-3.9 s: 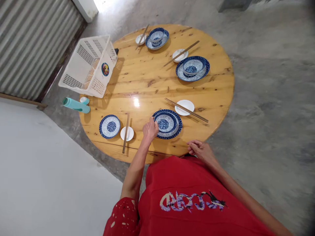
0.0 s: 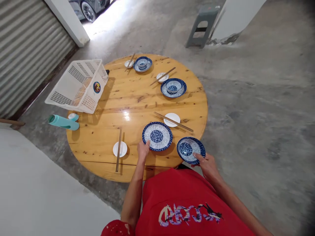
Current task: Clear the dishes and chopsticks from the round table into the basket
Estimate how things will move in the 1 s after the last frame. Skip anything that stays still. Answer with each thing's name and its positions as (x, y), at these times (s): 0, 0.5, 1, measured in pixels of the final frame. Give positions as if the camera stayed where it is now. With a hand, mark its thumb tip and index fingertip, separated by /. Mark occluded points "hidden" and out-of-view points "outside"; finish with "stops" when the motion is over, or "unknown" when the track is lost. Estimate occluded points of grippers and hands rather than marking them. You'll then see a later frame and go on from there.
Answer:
blue patterned bowl: (191, 149) (192, 160) (201, 162)
blue patterned bowl: (189, 152) (189, 162) (197, 163)
left hand: (149, 141)/(148, 142) (152, 142)/(151, 143) (151, 146)/(151, 148)
right hand: (191, 153)/(194, 157) (194, 165)/(195, 168) (201, 165)/(200, 169)

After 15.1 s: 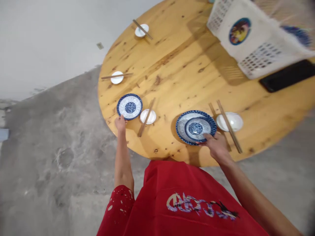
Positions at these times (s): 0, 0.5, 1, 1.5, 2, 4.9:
blue patterned bowl: (199, 128) (277, 159) (308, 175) outside outside outside
blue patterned bowl: (194, 131) (242, 151) (245, 156) (254, 160) (247, 155) outside
blue patterned plate: hidden (128, 102) (190, 124) (191, 124) (190, 124) outside
right hand: (202, 134)/(203, 134) (258, 163)/(257, 166) (263, 171)/(260, 173) (274, 177)/(270, 180) (267, 172)/(263, 175) outside

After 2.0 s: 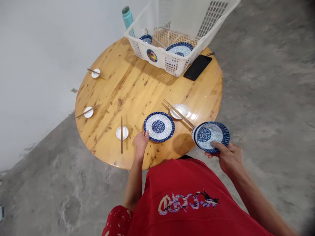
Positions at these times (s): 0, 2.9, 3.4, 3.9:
blue patterned bowl: (212, 136) outside hidden hidden
blue patterned bowl: (195, 136) (288, 78) hidden hidden
blue patterned plate: (159, 127) (206, 38) (179, 24) (180, 46)
left hand: (147, 132)/(146, 137) (212, 46)/(204, 58) (174, 33)/(175, 36) (172, 50)/(173, 49)
right hand: (209, 143)/(212, 146) outside unknown

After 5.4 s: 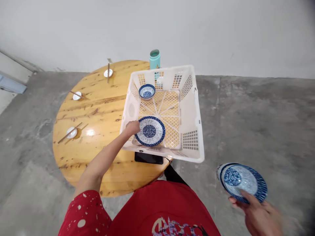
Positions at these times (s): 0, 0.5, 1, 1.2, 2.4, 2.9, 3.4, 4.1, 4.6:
blue patterned bowl: (244, 184) (193, 125) (161, 89) (155, 87) (150, 91) (150, 93) stops
blue patterned bowl: (221, 174) hidden hidden hidden hidden (148, 97) (148, 97) (148, 97) hidden
left hand: (138, 130)/(138, 128) (138, 124)/(136, 120) unknown

